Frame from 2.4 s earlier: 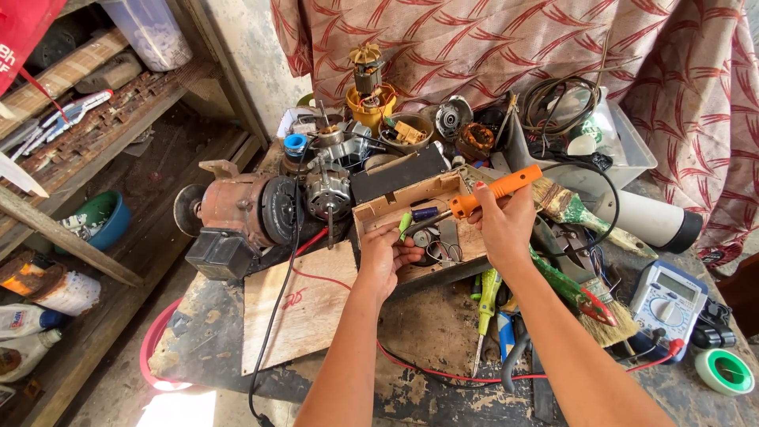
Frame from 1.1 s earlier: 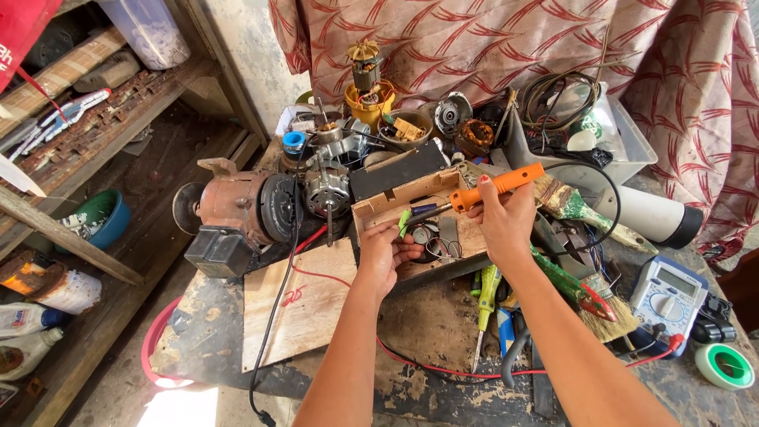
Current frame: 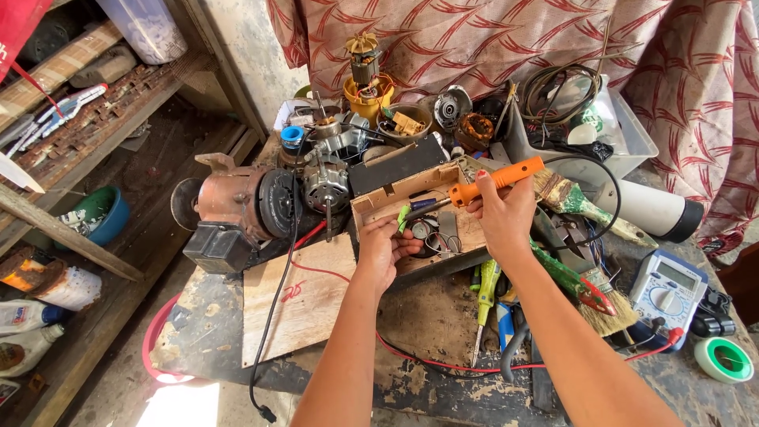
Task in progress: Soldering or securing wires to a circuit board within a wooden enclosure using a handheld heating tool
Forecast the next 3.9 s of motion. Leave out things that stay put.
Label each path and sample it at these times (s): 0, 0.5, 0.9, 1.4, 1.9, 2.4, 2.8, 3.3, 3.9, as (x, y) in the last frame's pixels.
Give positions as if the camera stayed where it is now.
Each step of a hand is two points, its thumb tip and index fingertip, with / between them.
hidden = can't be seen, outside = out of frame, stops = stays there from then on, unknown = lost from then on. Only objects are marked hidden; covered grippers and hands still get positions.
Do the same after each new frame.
left hand: (394, 221)/(401, 214) (394, 221)/(402, 215) (394, 221)/(402, 215) (394, 221)/(401, 214) (395, 221)/(401, 213) (397, 224)/(399, 215) (394, 222)/(397, 216) (388, 225)/(390, 221) (392, 228)/(390, 225)
right hand: (484, 177)/(509, 164) (476, 175)/(501, 166) (479, 176)/(501, 168) (477, 177)/(503, 167) (473, 180)/(505, 164) (478, 181)/(504, 172) (482, 179)/(506, 177) (474, 177)/(497, 180) (476, 177)/(497, 179)

